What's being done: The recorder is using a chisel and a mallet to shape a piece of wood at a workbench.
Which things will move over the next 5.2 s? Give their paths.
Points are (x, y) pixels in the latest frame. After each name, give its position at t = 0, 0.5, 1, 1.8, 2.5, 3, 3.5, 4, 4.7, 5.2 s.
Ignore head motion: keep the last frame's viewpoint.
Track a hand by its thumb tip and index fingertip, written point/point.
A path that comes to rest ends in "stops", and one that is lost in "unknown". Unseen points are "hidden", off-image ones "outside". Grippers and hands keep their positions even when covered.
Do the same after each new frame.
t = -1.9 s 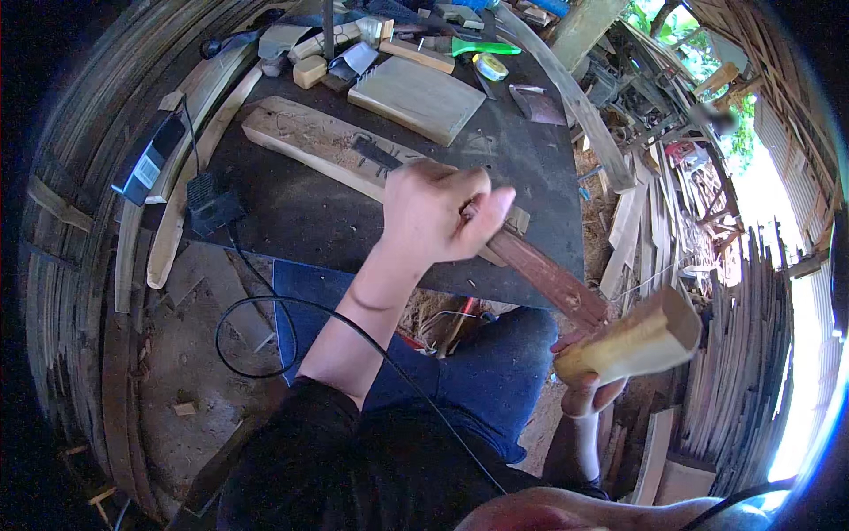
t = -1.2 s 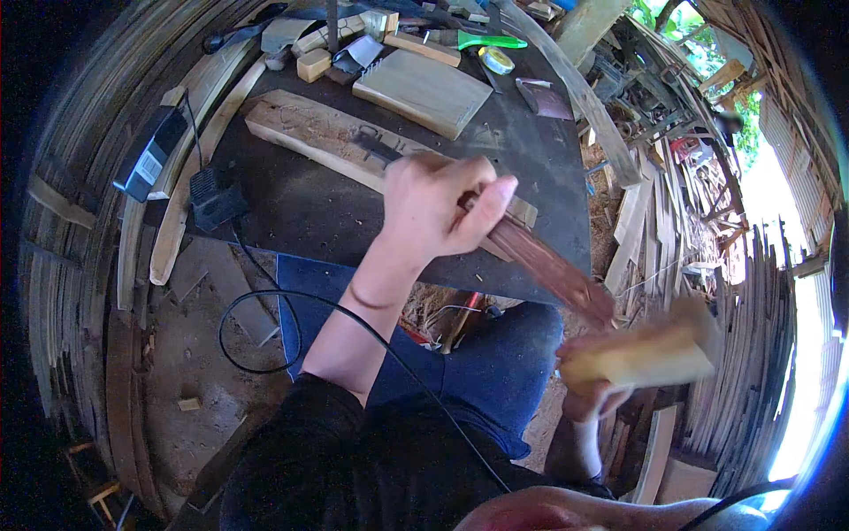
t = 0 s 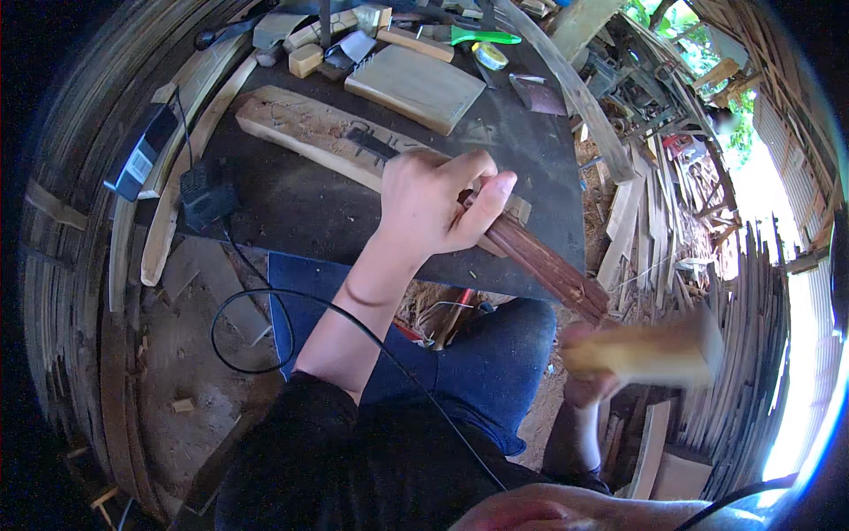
chisel with dark wooden handle: (501, 231) (495, 237) (472, 247) (464, 216) (464, 223) (464, 222) (445, 202) (417, 173) (402, 210) (493, 180)
pale wooden mallet: (645, 353) (659, 370) (603, 332) (607, 343) (555, 339) (593, 269) (553, 244) (528, 234) (522, 240) (535, 251)
left hand: (513, 180)/(479, 190) (502, 192)/(483, 195) (441, 175)/(435, 195) (434, 154)/(431, 179) (445, 162)/(431, 186) (461, 165)/(445, 187) (438, 125)/(416, 162) (427, 111)/(392, 135) (411, 160)/(389, 175) (507, 174)/(467, 146)
right hand: (592, 379)/(607, 332) (614, 367)/(635, 392) (577, 394)/(566, 350) (566, 383)/(594, 336) (514, 376)/(551, 334) (565, 295)/(597, 262) (532, 266)/(571, 236) (509, 262)/(550, 226) (512, 267)/(552, 230) (507, 277)/(542, 241)

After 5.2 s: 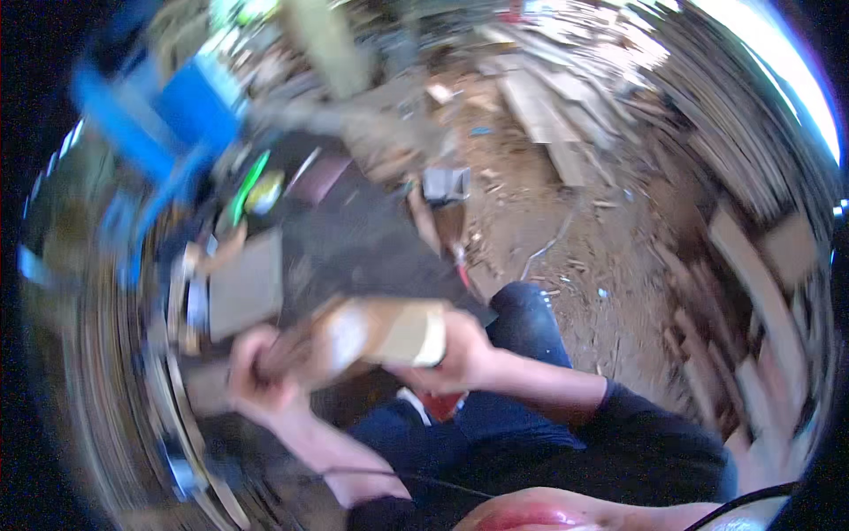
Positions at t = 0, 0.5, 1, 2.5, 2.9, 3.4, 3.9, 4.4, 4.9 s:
chisel with dark wooden handle: (295, 353) (331, 349) (327, 357) (335, 355) (330, 356) (322, 357) (325, 352) (317, 353) (313, 345)
pale wooden mallet: (398, 333) (465, 325) (475, 347) (523, 331) (509, 337) (499, 344) (583, 335) (490, 353) (560, 380)
left hand: (283, 358)/(267, 345) (369, 356)/(306, 349) (352, 358)/(296, 352) (368, 367)/(298, 357) (369, 363)/(297, 361) (366, 363)/(297, 367) (372, 362)/(297, 360) (359, 362)/(290, 364) (357, 356)/(290, 358)
right hand: (397, 373)/(392, 323) (426, 351)/(427, 313) (453, 377)/(449, 290) (500, 398)/(547, 270) (482, 402)/(532, 262) (515, 418)/(522, 280) (588, 387)/(545, 276) (493, 414)/(503, 288) (545, 440)/(529, 300)

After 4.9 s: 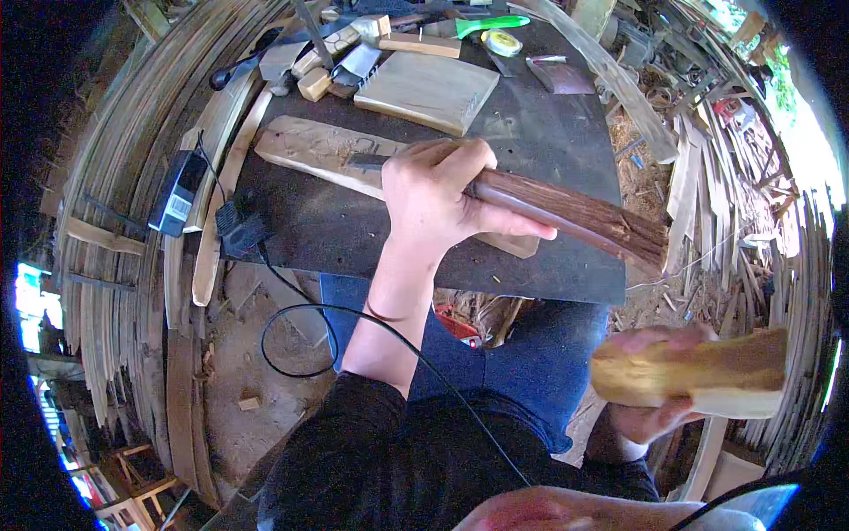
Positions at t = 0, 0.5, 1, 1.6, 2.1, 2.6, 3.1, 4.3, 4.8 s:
chisel with dark wooden handle: (507, 191) (503, 201) (483, 209) (485, 201) (477, 199) (489, 208) (484, 206) (490, 210) (491, 209)
pale wooden mallet: (692, 374) (635, 315) (631, 242) (614, 248) (609, 241) (606, 244) (608, 242) (617, 243) (616, 245)
left hand: (535, 236)/(468, 181) (524, 244)/(462, 181) (517, 253)/(461, 194) (512, 239)/(460, 188) (509, 238)/(447, 179) (512, 247)/(452, 182) (507, 234)/(455, 181) (518, 251)/(457, 187) (513, 248)/(464, 186)
right hand: (672, 410)/(694, 309) (618, 343)/(694, 285) (593, 265)/(675, 258) (579, 265)/(625, 235) (579, 261)/(630, 229) (570, 263)/(630, 239) (576, 269)/(631, 247) (623, 280)/(635, 253) (618, 283)/(634, 254)

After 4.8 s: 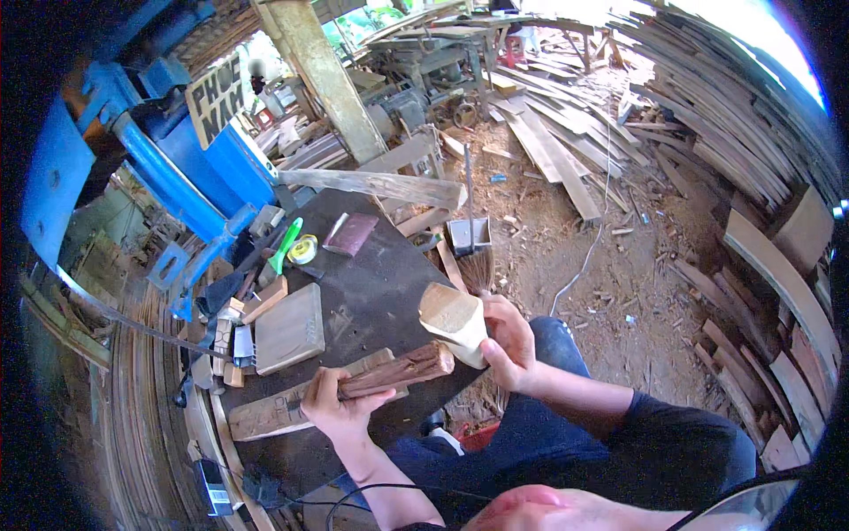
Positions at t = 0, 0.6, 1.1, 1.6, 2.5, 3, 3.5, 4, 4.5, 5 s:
pale wooden mallet: (455, 324) (463, 315) (489, 310) (558, 359) (496, 369) (588, 343) (528, 374) (489, 383) (510, 385) (603, 382)
left hand: (401, 391)/(345, 381) (404, 385)/(348, 385) (409, 395)/(350, 389) (407, 401)/(340, 398) (406, 387)/(336, 393) (403, 372)/(337, 387) (394, 369)/(339, 384) (344, 396)/(329, 389) (352, 395)/(341, 395) (373, 382)/(345, 397)
right hand: (484, 344)/(476, 312) (467, 354)/(479, 309) (469, 357)/(470, 301) (529, 432)/(514, 386) (518, 412)/(499, 364) (558, 397)/(532, 338) (525, 419)/(509, 372) (499, 431)/(485, 380) (517, 433)/(496, 382) (595, 431)/(551, 348)

